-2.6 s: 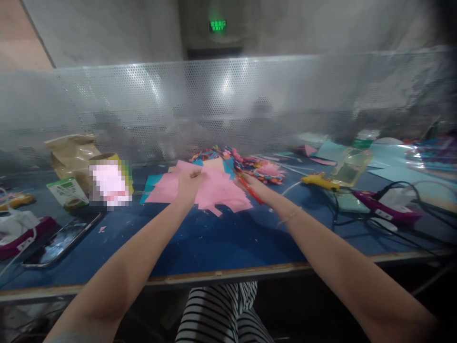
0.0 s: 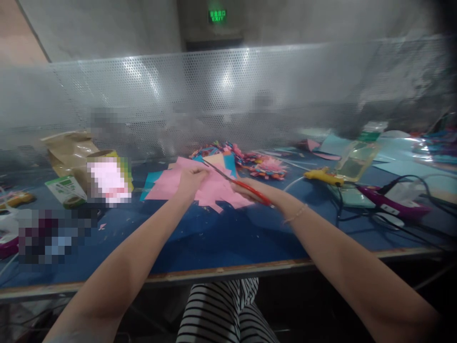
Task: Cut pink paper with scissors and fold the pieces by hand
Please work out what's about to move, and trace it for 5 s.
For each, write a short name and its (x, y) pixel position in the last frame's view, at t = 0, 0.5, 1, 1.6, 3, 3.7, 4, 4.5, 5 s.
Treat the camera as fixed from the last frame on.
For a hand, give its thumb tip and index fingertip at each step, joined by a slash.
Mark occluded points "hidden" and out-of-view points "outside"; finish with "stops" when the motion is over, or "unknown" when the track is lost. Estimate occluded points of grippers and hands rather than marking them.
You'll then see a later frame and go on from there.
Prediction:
scissors with red and yellow handles: (238, 184) (238, 183) (239, 181) (252, 189) (266, 186) stops
small piece of pink paper: (193, 167) (193, 167) (193, 166) (193, 166) (215, 177) (220, 175) stops
left hand: (209, 172)/(210, 171) (211, 172)/(210, 172) (210, 173)/(210, 172) (212, 175)/(208, 174) (216, 174)/(216, 173) (223, 180)/(221, 171) (223, 178)/(220, 173) stops
right hand: (229, 185)/(237, 193) (228, 187)/(239, 194) (229, 182)/(239, 189) (239, 181)/(245, 179) (221, 183)/(212, 182) (226, 179)/(223, 166) (227, 176)/(227, 169) stops

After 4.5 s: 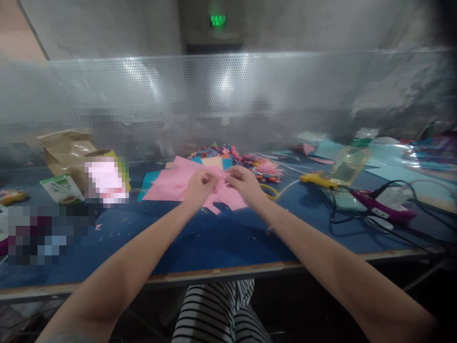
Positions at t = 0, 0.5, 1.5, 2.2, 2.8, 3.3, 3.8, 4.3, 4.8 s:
left hand: (219, 178)/(217, 178) (218, 178)/(215, 175) (218, 178)/(216, 178) (221, 183)/(219, 182) (221, 183)/(220, 183) (210, 174)/(210, 175) (216, 182)/(214, 181) (214, 189)/(221, 187) (217, 179)/(211, 176)
right hand: (226, 177)/(226, 173) (225, 178)/(227, 174) (228, 174)/(227, 173) (226, 177)/(225, 175) (220, 186)/(224, 193) (218, 186)/(223, 193) (221, 186)/(223, 187) (223, 185)/(221, 183) (223, 184)/(225, 182)

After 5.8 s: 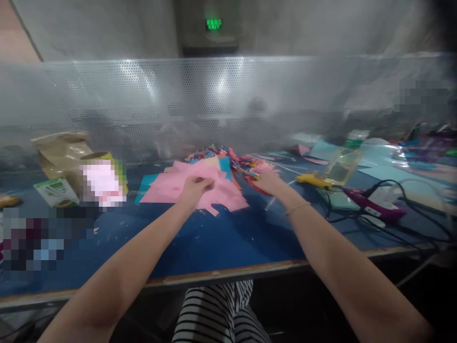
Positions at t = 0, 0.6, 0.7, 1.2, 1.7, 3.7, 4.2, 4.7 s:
scissors with red and yellow handles: (253, 182) (227, 187) (228, 188) (227, 189) (225, 188) hidden (224, 188) (225, 188)
small piece of pink paper: (204, 174) (194, 168) (195, 168) (196, 168) (198, 168) (195, 166) (200, 170) (202, 170)
left hand: (214, 178)/(212, 180) (205, 169)/(212, 176) (205, 169)/(211, 176) (204, 169)/(210, 177) (204, 170)/(210, 178) (205, 168)/(208, 179) (211, 173)/(213, 184) (211, 174)/(210, 185)
right hand: (245, 180)/(249, 180) (225, 185)/(224, 196) (225, 186)/(225, 196) (223, 187)/(226, 198) (222, 188)/(225, 198) unknown

